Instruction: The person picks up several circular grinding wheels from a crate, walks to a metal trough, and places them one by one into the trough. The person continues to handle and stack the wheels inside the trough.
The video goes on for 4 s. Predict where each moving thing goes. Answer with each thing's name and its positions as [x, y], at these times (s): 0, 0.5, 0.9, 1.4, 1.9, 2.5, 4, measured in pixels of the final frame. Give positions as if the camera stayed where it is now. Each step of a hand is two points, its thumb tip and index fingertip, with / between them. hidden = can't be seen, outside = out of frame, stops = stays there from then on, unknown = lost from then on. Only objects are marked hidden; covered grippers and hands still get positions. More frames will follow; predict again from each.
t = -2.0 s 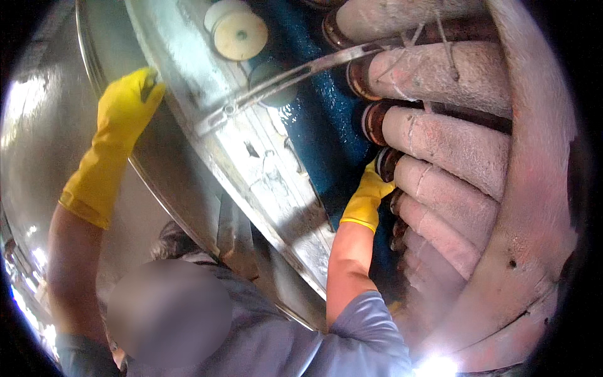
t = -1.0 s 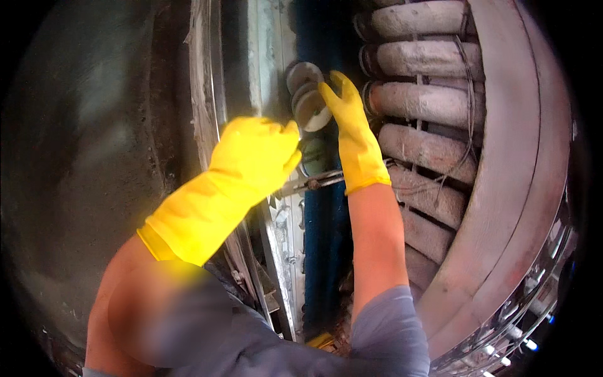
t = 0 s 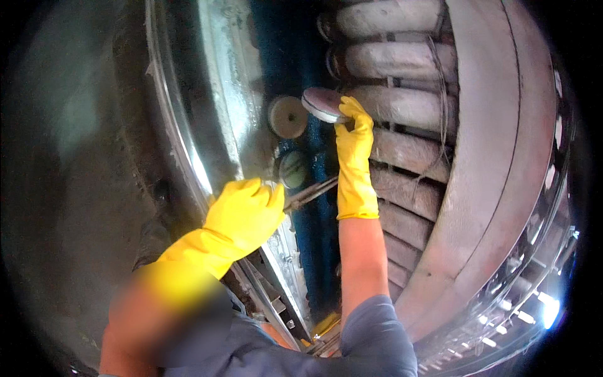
white polishing disc: [325, 105] [348, 230] [315, 275] [314, 241] [331, 225] [339, 225] [338, 226]
left hand: [279, 215]/[278, 188] [257, 189]/[260, 167] [281, 243]/[283, 227] [271, 232]/[268, 215] [260, 227]/[256, 209] [264, 230]/[262, 212] [271, 235]/[270, 220]
right hand: [338, 121]/[343, 109] [349, 242]/[363, 241] [327, 280]/[325, 272] [323, 248]/[317, 239] [341, 236]/[337, 225] [349, 234]/[348, 222] [356, 230]/[354, 221]

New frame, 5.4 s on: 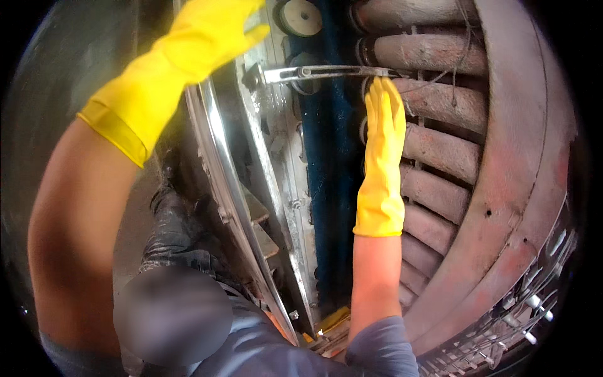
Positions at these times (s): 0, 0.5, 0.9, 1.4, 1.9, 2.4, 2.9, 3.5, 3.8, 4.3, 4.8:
cream grinding wheel with green stripe and black back: [301, 18] [295, 26] [282, 20] [380, 124] [310, 81] [324, 147] [338, 237] [341, 253] [336, 207] [265, 169] [253, 177]
green abrasive pad with royal blue back: [306, 74] [306, 74] [306, 74] [306, 74] [329, 120] [352, 175] [370, 228] [372, 231] [364, 167] [303, 102] [304, 123]
left hand: [264, 30]/[261, 4] [252, 54]/[247, 26] [250, 55]/[247, 27] [244, 51]/[243, 26] [237, 52]/[235, 28] [240, 46]/[235, 24] [230, 32]/[229, 11] [225, 39]/[220, 14] [238, 62]/[232, 38] [255, 98]/[261, 67] [245, 70]/[262, 52]
right hand: [382, 97]/[385, 80] [300, 23]/[318, 25] [290, 22]/[303, 30] [388, 139]/[365, 120] [324, 92]/[312, 94] [326, 152]/[332, 152] [325, 242]/[354, 241] [343, 264]/[345, 238] [337, 221]/[337, 197] [271, 182]/[293, 179] [242, 185]/[288, 202]

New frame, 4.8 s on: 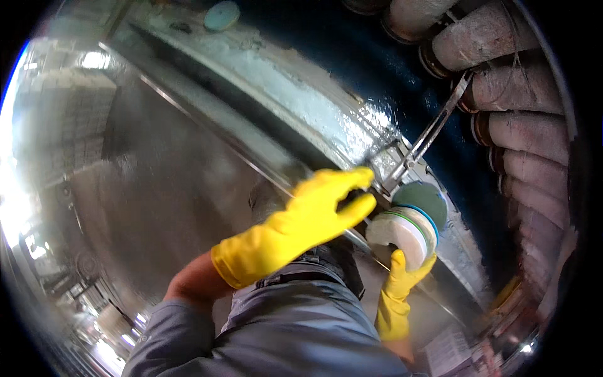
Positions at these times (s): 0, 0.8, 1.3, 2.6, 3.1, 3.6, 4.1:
cream grinding wheel with green stripe and black back: [399, 238] [417, 244] [417, 243] [405, 265] [293, 313] [348, 323] [372, 349]
green abrasive pad with royal blue back: [421, 201] [443, 227] [444, 228] [447, 266] [288, 295] [341, 304] [408, 329]
light blue grinding wheel: [221, 16] [225, 19] [264, 16] [363, 192] [258, 277] [315, 315] [387, 336]
left hand: [360, 191]/[363, 166] [227, 24]/[210, 24] [262, 24]/[264, 22] [343, 157]/[353, 113] [265, 256]/[274, 233] [331, 305]/[344, 280] [403, 330]/[416, 313]
right hand: [392, 253]/[431, 243] [414, 243]/[432, 253] [412, 243]/[435, 257] [388, 275]/[432, 266] [298, 327]/[318, 299] [354, 335]/[360, 314] [371, 357]/[377, 348]

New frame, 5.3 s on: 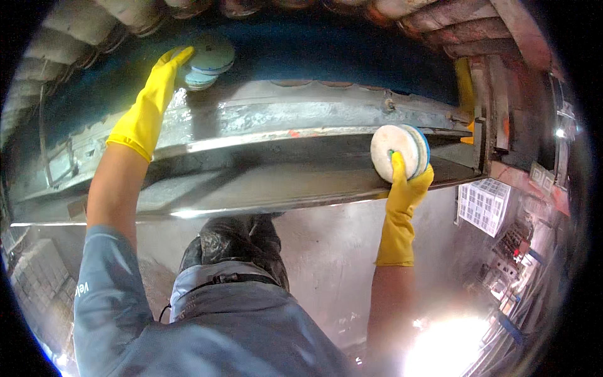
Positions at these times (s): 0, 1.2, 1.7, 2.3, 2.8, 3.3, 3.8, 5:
cream grinding wheel with green stripe and black back: [397, 154] [357, 113] [266, 66] [280, 79] [280, 78] [314, 52] [259, 134] [223, 172]
green abrasive pad with royal blue back: [209, 52] [201, 65] stops
light blue grinding wheel: [198, 77] [178, 82] stops
left hand: [189, 51]/[188, 49] [153, 173]/[137, 166] [152, 172]/[137, 168] [151, 170]/[136, 166] [151, 168]/[136, 164] [150, 169]/[136, 165] [259, 149]/[228, 125] [194, 185]/[221, 128]
right hand: [396, 154]/[417, 156] [366, 114]/[371, 99] [285, 75]/[266, 56] [301, 98]/[290, 70] [284, 101]/[276, 60] [320, 45]/[315, 50] [280, 160]/[255, 118] [284, 74]/[282, 71]

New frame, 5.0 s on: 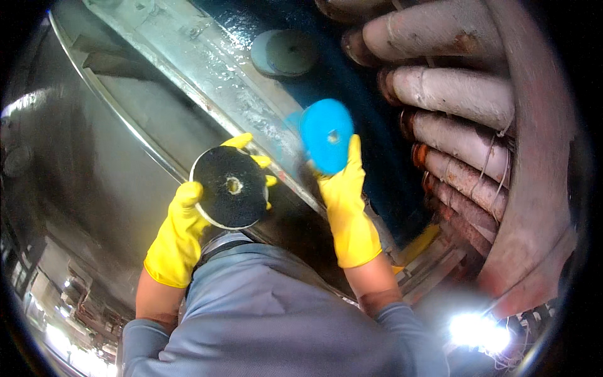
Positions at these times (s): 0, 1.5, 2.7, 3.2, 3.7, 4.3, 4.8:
cream grinding wheel with green stripe and black back: [230, 187] [160, 82] [222, 176] [228, 176] [234, 177] [247, 192] [258, 204]
green abrasive pad with royal blue back: [291, 52] [291, 52] [264, 144] [256, 152] [259, 155] [267, 146] [272, 159]
turquoise abrasive pad: [328, 136] [345, 161] stops
white-rimmed disc with black face: hidden hidden [228, 148] [240, 153] [246, 155] [250, 146] [259, 157]
left hand: [202, 184]/[257, 140] [158, 81]/[150, 65] [218, 137]/[226, 114] [256, 171]/[247, 131] [259, 197]/[240, 135] [256, 180]/[251, 133] [263, 176]/[259, 156]
right hand: [336, 143]/[335, 136] [350, 140]/[369, 129] [280, 135]/[278, 111] [258, 161]/[281, 121] [241, 174]/[253, 134] [263, 153]/[266, 137] [258, 199]/[276, 178]

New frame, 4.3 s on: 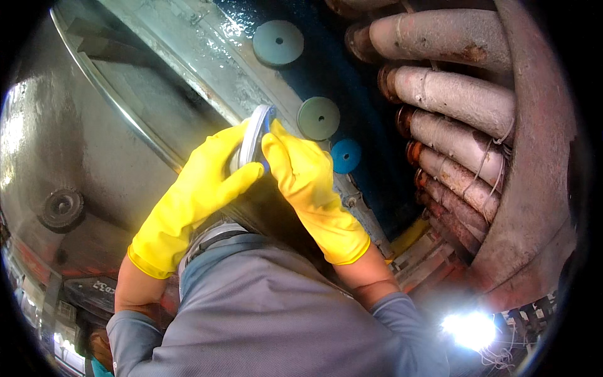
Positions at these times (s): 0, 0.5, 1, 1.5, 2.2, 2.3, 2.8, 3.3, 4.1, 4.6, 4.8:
cream grinding wheel with green stripe and black back: [247, 186] [258, 198] [252, 224] [259, 223] [267, 222] [270, 215] [155, 116] [156, 89] [234, 218] [185, 140] [181, 136]
green abrasive pad with royal blue back: [267, 139] [271, 152] [286, 173] [287, 159] [324, 169] [346, 148] [368, 154] [341, 147] [341, 147] hidden hidden
white-rimmed disc with black face: [253, 139] [259, 150] [268, 174] [261, 165] [279, 173] [266, 164] [134, 89] [143, 67] [240, 180] [159, 97] [157, 98]
left hand: [257, 174]/[253, 126] [265, 170]/[258, 149] [268, 193]/[279, 179] [281, 192]/[285, 162] [250, 129]/[272, 143] [232, 122]/[262, 133] [109, 105]/[113, 89] [134, 67]/[133, 49] [242, 172]/[251, 156] [117, 102]/[128, 90] [125, 104]/[131, 89]
right hand: [265, 147]/[269, 131] [258, 192]/[276, 171] [266, 216]/[289, 210] [264, 202]/[289, 203] [344, 162]/[325, 151] [391, 138]/[353, 119] [376, 164]/[368, 169] [333, 175]/[341, 177] [240, 118]/[236, 143] [294, 57]/[316, 50] [279, 49]/[317, 37]

